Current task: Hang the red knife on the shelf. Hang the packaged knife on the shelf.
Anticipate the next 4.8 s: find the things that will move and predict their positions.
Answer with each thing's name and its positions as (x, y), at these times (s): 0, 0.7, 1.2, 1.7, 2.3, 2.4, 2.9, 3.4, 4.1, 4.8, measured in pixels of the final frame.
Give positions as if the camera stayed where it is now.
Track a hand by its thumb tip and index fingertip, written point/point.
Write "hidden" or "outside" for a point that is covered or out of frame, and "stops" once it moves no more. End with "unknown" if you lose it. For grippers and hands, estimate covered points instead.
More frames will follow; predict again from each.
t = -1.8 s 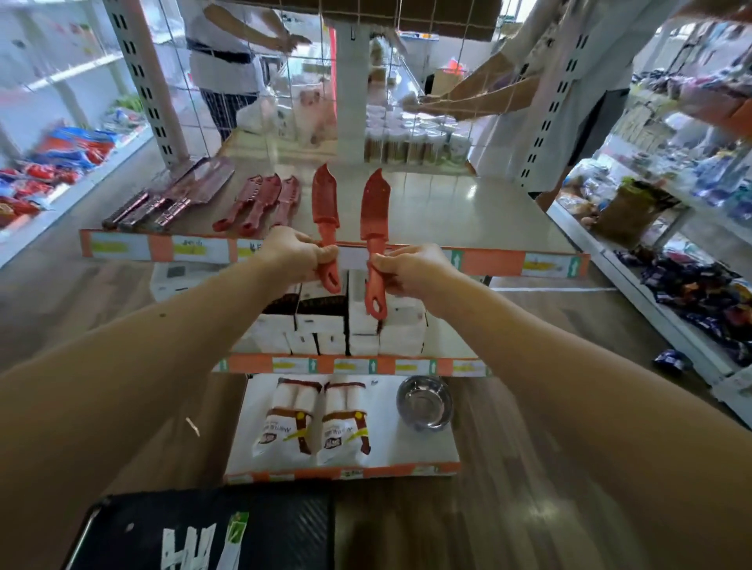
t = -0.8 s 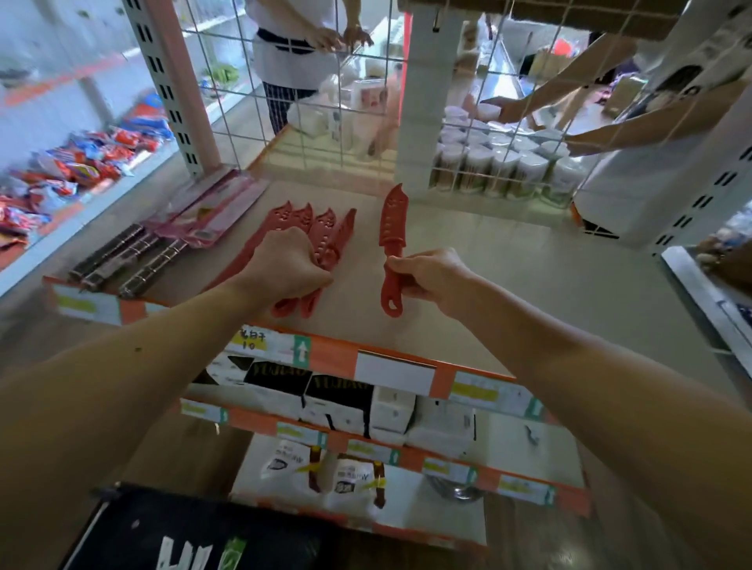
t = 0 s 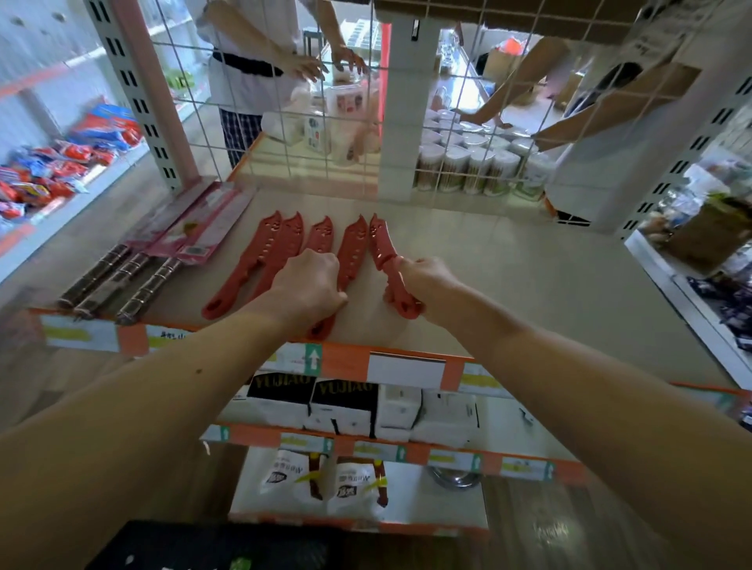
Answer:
red knife with sheath: (389, 263) (364, 277) stops
left hand: (349, 289)/(331, 279) (348, 287)/(327, 278) (348, 282)/(336, 277) (342, 300)/(343, 267) (330, 308)/(316, 259) (320, 321)/(309, 267) (280, 513)/(264, 420) outside outside outside
right hand: (395, 264)/(393, 277) (358, 288)/(366, 288) (360, 280)/(370, 272) (352, 291)/(356, 273) (353, 306)/(357, 284) (353, 321)/(355, 295) (374, 513)/(382, 453) outside outside outside

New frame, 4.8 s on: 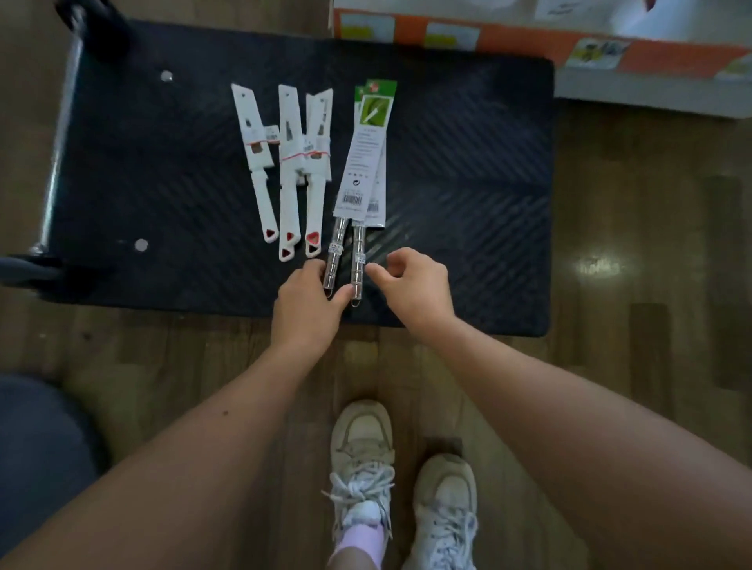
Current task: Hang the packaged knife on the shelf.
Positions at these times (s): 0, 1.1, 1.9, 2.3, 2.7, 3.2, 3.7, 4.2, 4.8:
steel knife in green-white package: (356, 186) (392, 15) hidden hidden hidden hidden hidden hidden hidden
steel knife in green-white package: (372, 202) outside hidden hidden hidden hidden hidden hidden hidden
left hand: (353, 282)/(328, 264) (447, 65)/(423, 88) unknown
right hand: (368, 259)/(385, 257) outside/(480, 35) unknown

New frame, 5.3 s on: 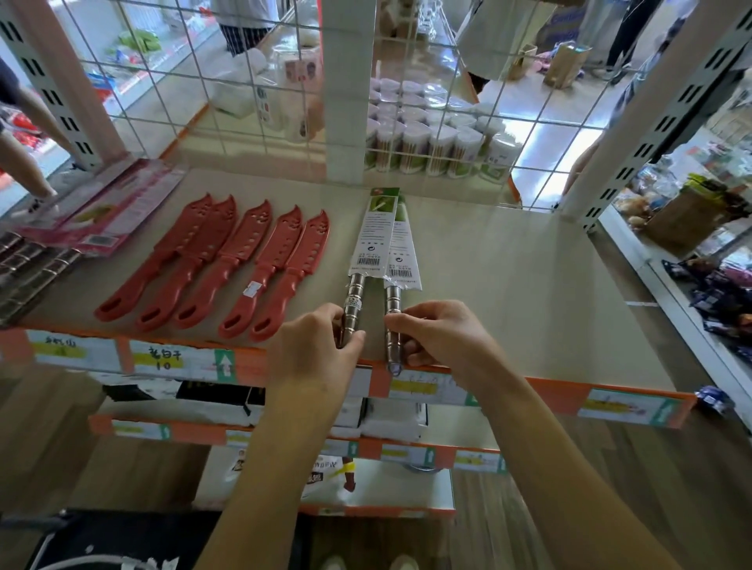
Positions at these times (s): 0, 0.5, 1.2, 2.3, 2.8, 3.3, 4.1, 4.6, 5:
left hand: (362, 314)/(344, 295) (359, 311)/(354, 276) (367, 315)/(357, 283) (356, 329)/(348, 288) (341, 516)/(287, 412) outside outside outside outside
right hand: (378, 315)/(383, 324) (379, 310)/(385, 325) (382, 301)/(387, 310) (391, 327)/(407, 305) (423, 521)/(441, 444) outside outside outside outside

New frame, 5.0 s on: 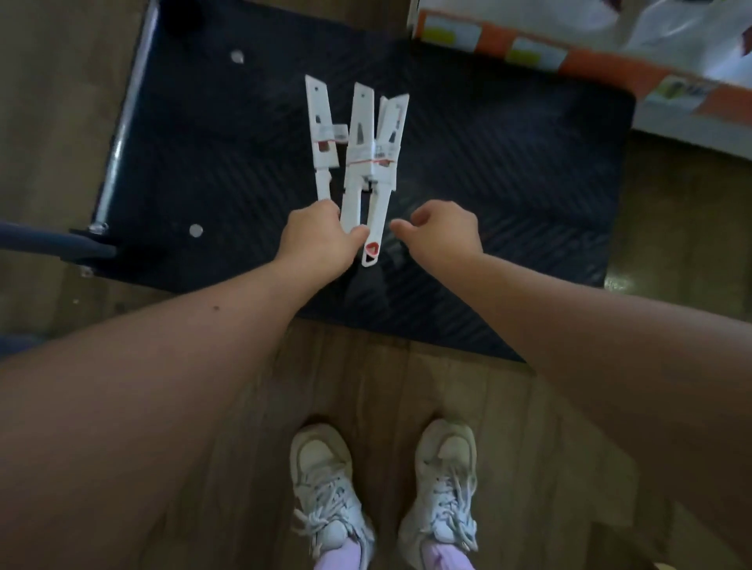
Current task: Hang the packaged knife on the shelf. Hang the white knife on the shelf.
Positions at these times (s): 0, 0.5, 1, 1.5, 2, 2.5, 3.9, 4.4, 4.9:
white knife with sheath: (357, 168) (357, 172) (385, 90) hidden hidden hidden hidden hidden hidden
white knife with sheath: (384, 176) (385, 177) (467, 102) hidden hidden hidden hidden hidden hidden
left hand: (367, 223)/(343, 217) (369, 218)/(346, 216) (394, 157)/(382, 168) unknown
right hand: (395, 216)/(410, 225) (369, 213)/(377, 216) (445, 161)/(458, 169) unknown

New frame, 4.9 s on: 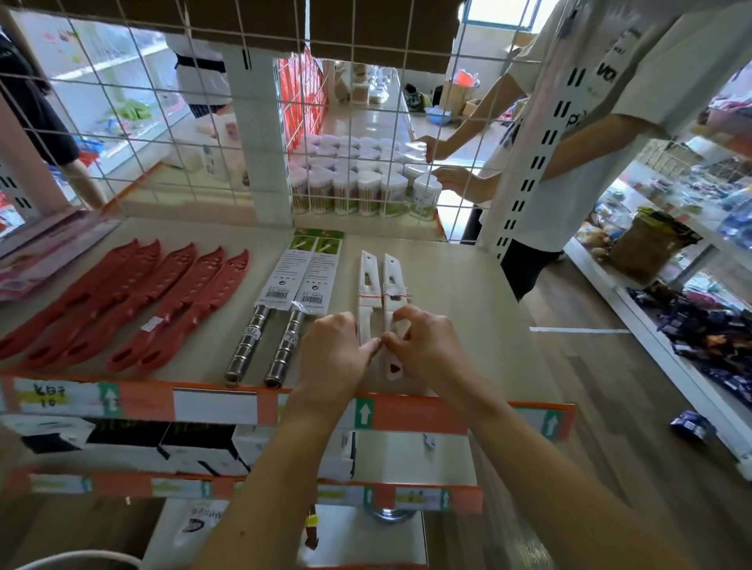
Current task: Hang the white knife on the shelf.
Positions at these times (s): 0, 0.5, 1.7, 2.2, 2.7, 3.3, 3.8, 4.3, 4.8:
white knife with sheath: (369, 306) (368, 310) (362, 321) stops
left hand: (383, 330)/(357, 326) (378, 339)/(354, 333) (321, 378)/(292, 304) outside/(210, 536) outside outside outside outside outside
right hand: (382, 327)/(388, 317) (383, 336)/(387, 318) (379, 371)/(387, 336) outside/(369, 530) outside outside outside outside outside

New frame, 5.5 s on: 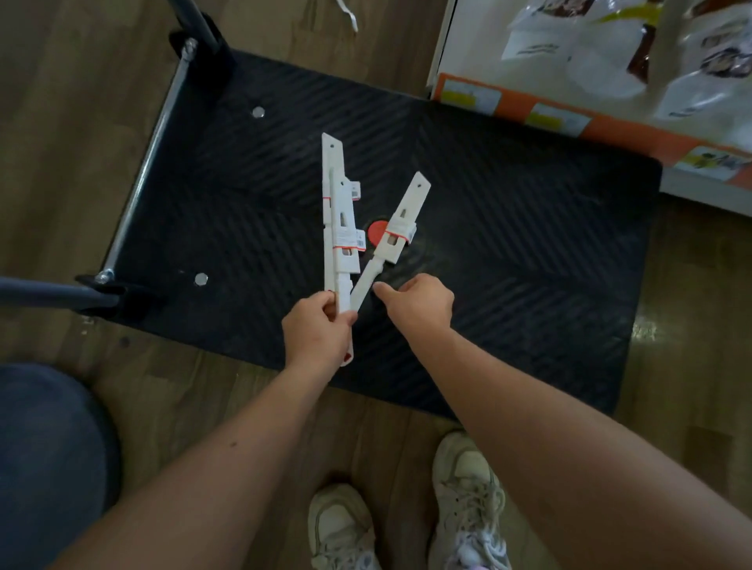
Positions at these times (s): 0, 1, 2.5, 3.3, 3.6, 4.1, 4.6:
white knife with sheath: (344, 264) outside hidden hidden hidden hidden hidden
white knife with sheath: (390, 244) outside hidden hidden hidden hidden hidden
left hand: (351, 303)/(344, 293) (307, 125)/(309, 96) unknown
right hand: (378, 279)/(393, 292) (446, 79)/(459, 107) unknown

